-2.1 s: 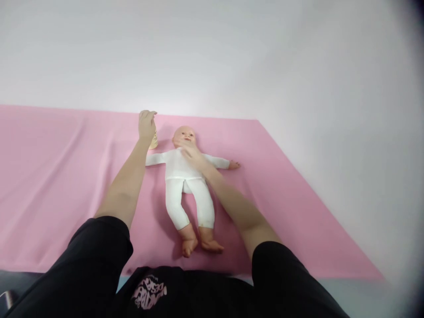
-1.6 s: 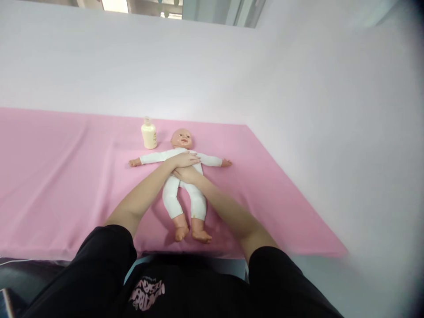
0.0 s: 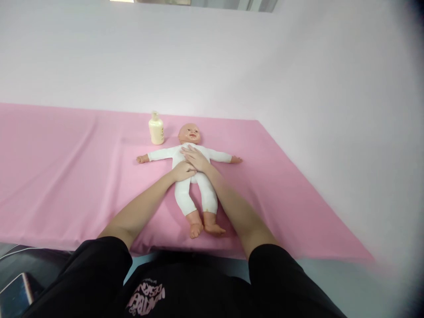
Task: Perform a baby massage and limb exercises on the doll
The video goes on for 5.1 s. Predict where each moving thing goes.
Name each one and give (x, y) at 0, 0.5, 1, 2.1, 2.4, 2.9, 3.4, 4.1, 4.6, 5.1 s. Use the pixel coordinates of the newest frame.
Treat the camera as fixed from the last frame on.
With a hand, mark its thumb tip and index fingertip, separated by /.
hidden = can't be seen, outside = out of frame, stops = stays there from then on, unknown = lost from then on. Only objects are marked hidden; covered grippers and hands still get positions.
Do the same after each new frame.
left hand: (195, 172)/(194, 176) (189, 158)/(193, 163) (183, 154)/(185, 148) (164, 152)/(161, 149) (164, 152)/(160, 150) (165, 150)/(163, 147) (215, 196)/(219, 191) (179, 153)/(182, 146) stops
right hand: (183, 154)/(178, 152) (192, 153)/(193, 144) (183, 160)/(191, 151) (180, 162)/(183, 151) (160, 200)/(155, 192) (199, 152)/(198, 144) (203, 150)/(200, 144) (200, 151)/(199, 144) (164, 182)/(169, 162) (191, 153)/(190, 144)

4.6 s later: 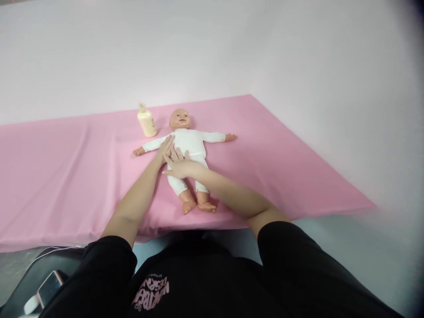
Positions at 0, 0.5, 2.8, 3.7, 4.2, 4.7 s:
right hand: (162, 171)/(164, 153) (184, 140)/(182, 132) (215, 126)/(225, 115) (207, 128)/(213, 116) unknown

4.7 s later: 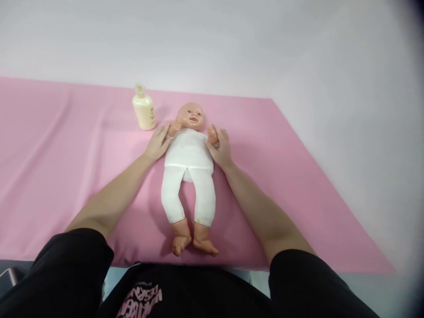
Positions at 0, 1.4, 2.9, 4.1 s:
right hand: (207, 141)/(211, 124) (233, 130)/(244, 119) (200, 147)/(195, 134) (236, 133)/(247, 125)

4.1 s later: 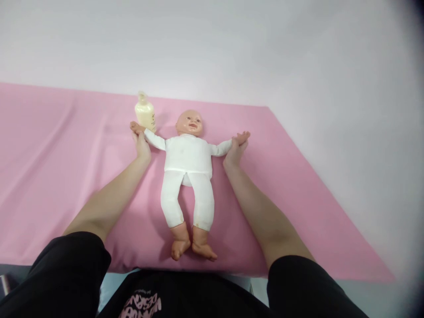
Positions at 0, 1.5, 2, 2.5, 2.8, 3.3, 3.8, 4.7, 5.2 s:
left hand: (139, 129)/(134, 123) (138, 130)/(139, 124) (152, 129)/(147, 118) (177, 145)/(182, 135) (169, 140)/(168, 125) (142, 130)/(134, 124) (165, 137)/(159, 120) (163, 135)/(157, 120) (146, 128)/(135, 121)
right hand: (234, 139)/(244, 132) (242, 138)/(242, 132) (225, 138)/(237, 123) (202, 150)/(198, 135) (215, 141)/(229, 125) (229, 138)/(240, 134) (215, 142)/(225, 125) (215, 141)/(224, 126) (234, 141)/(237, 132)

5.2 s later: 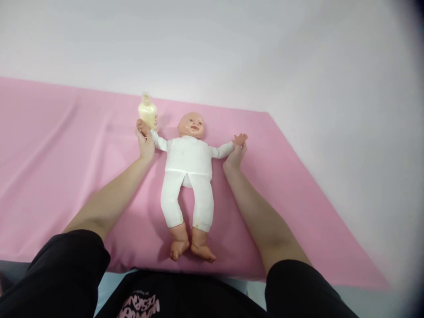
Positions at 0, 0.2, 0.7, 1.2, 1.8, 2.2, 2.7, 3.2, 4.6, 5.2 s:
left hand: (149, 128)/(138, 121) (152, 128)/(142, 119) (175, 144)/(175, 130) (177, 148)/(185, 138) (173, 143)/(173, 128) (154, 130)/(138, 118) (161, 134)/(154, 119) (177, 148)/(186, 140) (160, 133)/(149, 118) (177, 146)/(185, 140)
right hand: (234, 144)/(238, 136) (232, 142)/(241, 132) (208, 152)/(207, 139) (204, 153)/(199, 140) (211, 149)/(208, 135) (228, 142)/(242, 130) (219, 143)/(224, 132) (201, 151)/(195, 147) (222, 142)/(231, 129) (205, 153)/(195, 144)

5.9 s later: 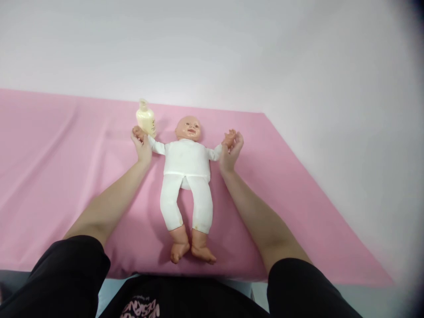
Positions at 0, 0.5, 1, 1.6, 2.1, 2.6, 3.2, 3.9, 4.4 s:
left hand: (146, 134)/(134, 127) (143, 136)/(133, 129) (172, 148)/(174, 135) (172, 146)/(166, 130) (143, 133)/(139, 125) (147, 133)/(139, 125) (176, 151)/(179, 141) unknown
right hand: (225, 143)/(236, 132) (226, 142)/(242, 134) (204, 153)/(198, 143) (204, 152)/(201, 140) (227, 142)/(240, 134) (220, 143)/(229, 131) (202, 153)/(192, 144) (226, 144)/(238, 138) (212, 146)/(222, 131)

